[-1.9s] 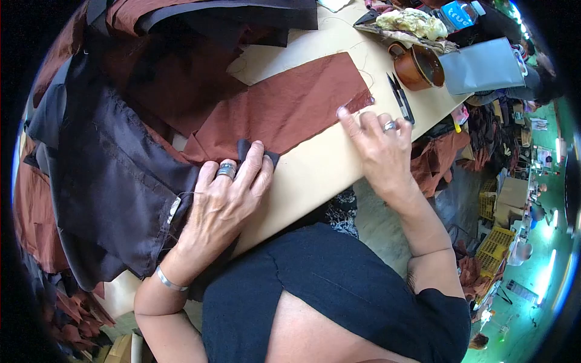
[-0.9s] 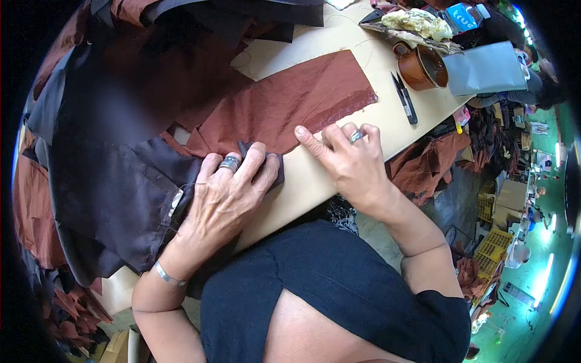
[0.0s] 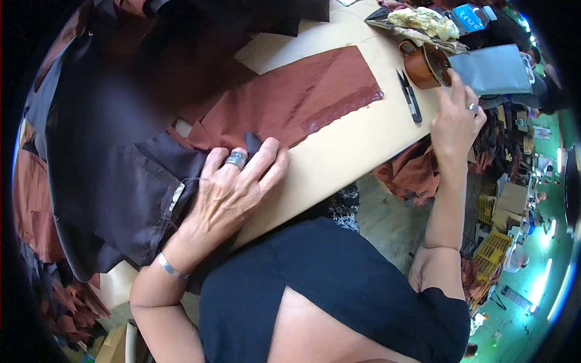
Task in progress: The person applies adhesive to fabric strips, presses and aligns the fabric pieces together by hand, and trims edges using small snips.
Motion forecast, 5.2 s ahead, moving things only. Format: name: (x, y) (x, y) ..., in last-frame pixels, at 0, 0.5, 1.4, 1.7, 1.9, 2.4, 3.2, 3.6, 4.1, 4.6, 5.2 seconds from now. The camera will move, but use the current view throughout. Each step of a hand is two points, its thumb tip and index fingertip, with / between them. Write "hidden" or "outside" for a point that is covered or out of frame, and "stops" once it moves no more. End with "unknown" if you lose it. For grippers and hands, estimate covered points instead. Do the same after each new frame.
dark navy and rust fabric garment piece: (141, 168) (142, 172) (143, 171) (142, 168) (141, 166) (107, 171) (109, 166) hidden (49, 153) (57, 160) (96, 143)
left hand: (261, 176)/(274, 159) (258, 181)/(268, 164) (251, 192)/(259, 172) (252, 192)/(258, 172) (252, 192)/(258, 171) (225, 186)/(226, 165) (232, 189)/(237, 168) (43, 247)/(33, 220) (139, 138)/(137, 112) (121, 111)/(125, 90) (195, 140)/(225, 111)
right hand: (447, 109)/(439, 88) (288, 175)/(323, 111) (278, 195)/(266, 139) (281, 191)/(270, 143) (282, 199)/(274, 156) (245, 110)/(223, 26) unknown

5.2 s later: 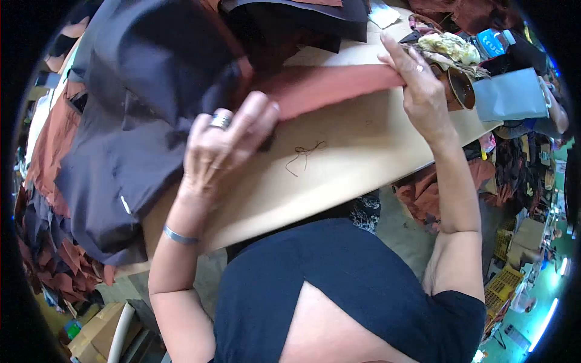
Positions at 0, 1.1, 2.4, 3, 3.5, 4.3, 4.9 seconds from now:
dark navy and rust fabric garment piece: (154, 109) (206, 112) (204, 117) (207, 119) (206, 119) (209, 113) (205, 118)
small black thread snips: hidden (434, 109) (418, 103) (433, 107) (417, 100) (431, 103) (431, 103)
left hand: (244, 127)/(273, 107) (293, 158)/(309, 130) (292, 157)/(308, 128) (293, 157)/(309, 128) (292, 157)/(308, 128) (293, 157)/(312, 131) (293, 158)/(314, 131)
right hand: (413, 73)/(383, 36) (435, 122)/(447, 90) (419, 116)/(424, 83) (434, 118)/(443, 89) (418, 113)/(423, 81) (453, 110)/(471, 90) (453, 120)/(456, 107)

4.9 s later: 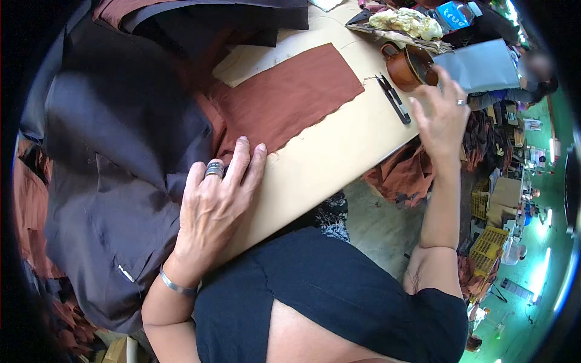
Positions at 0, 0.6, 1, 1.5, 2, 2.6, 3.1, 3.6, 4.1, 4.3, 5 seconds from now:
dark navy and rust fabric garment piece: (136, 159) (136, 158) (138, 159) (138, 159) (139, 160) (137, 151) (135, 164) (138, 163) (140, 169) (138, 171) (137, 177)
left hand: (238, 180)/(255, 146) (239, 181)/(256, 145) (239, 182)/(254, 146) (238, 183)/(252, 149) (238, 185)/(248, 150) (237, 186)/(250, 151) (238, 186)/(247, 151) (236, 187)/(242, 154) (225, 192)/(224, 181) (225, 191)/(224, 180) (228, 196)/(223, 178)
right hand: (416, 103)/(419, 88) (359, 119)/(352, 93) (367, 114)/(352, 87) (358, 117)/(334, 93) (327, 144)/(298, 122) (415, 94)/(425, 76) (326, 141)/(337, 114) (281, 186)/(303, 121) (275, 192)/(287, 125) (275, 188)/(293, 118) (262, 210)/(247, 156)

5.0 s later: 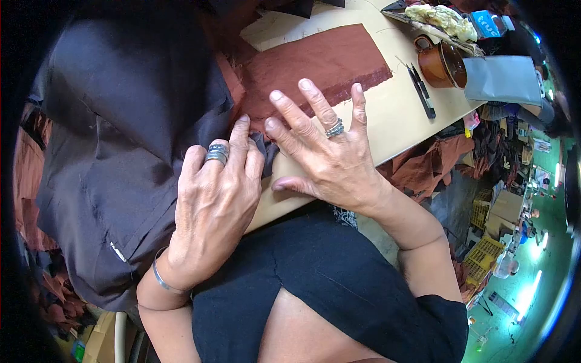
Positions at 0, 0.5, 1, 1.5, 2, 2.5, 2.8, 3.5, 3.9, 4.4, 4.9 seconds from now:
dark navy and rust fabric garment piece: (141, 136) (139, 133) (147, 132) (139, 145) (68, 138) hidden (26, 210) (27, 204) stops
left hand: (244, 169)/(240, 148) (246, 169)/(243, 148) (245, 171)/(246, 148) (129, 236)/(110, 210) unknown
right hand: (278, 188)/(269, 127) (281, 184)/(275, 135) (336, 135)/(345, 90) (300, 111)/(290, 62) unknown

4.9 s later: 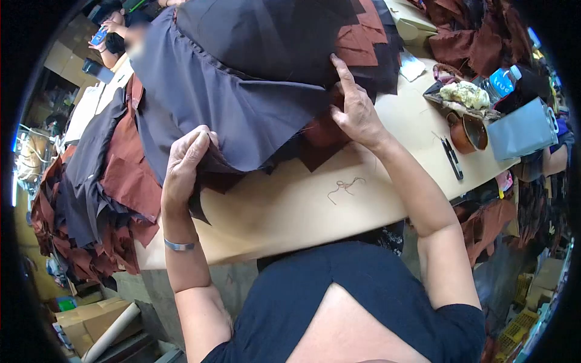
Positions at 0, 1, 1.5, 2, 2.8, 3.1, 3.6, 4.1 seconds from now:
dark navy and rust fabric garment piece: (241, 86) (218, 125) (234, 108) (245, 125) (245, 130) stops
left hand: (204, 133)/(209, 154) (281, 139)/(288, 116) (285, 130)/(302, 116) (344, 186)/(356, 169) (347, 187)/(361, 170) stops
right hand: (327, 107)/(336, 54) (407, 179)/(415, 107) (413, 117)/(401, 78) (434, 152)/(424, 131) (475, 156)/(484, 139) (444, 173)/(433, 148) (428, 169)/(428, 151) (433, 169)/(428, 150)

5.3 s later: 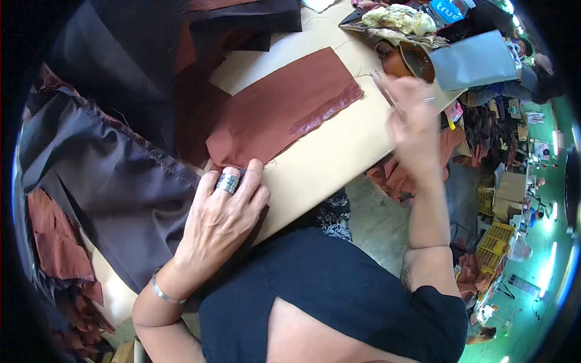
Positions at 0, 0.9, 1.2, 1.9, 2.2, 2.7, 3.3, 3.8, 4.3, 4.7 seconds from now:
dark navy and rust fabric garment piece: (127, 141) (133, 144) (134, 147) (134, 150) (133, 148) (122, 140) (102, 141) (69, 194) (74, 102) (97, 135)
small black thread snips: (383, 93) (383, 93) (383, 93) (383, 93) (383, 93) (384, 88) hidden hidden (400, 113) (400, 113)
left hand: (248, 202)/(255, 183) (251, 203)/(250, 189) (245, 208)/(246, 188) (242, 205)/(245, 185) (247, 215)/(248, 184) (245, 210)/(247, 187) (224, 221)/(220, 212) (233, 230)/(216, 220) (46, 207)/(41, 195) (210, 216)/(215, 200)
right hand: (394, 112)/(376, 79) (323, 159)/(294, 132) (307, 166)/(290, 135) (283, 177)/(262, 152) (296, 173)/(260, 166) (392, 106)/(391, 75) (289, 67)/(256, 11) unknown

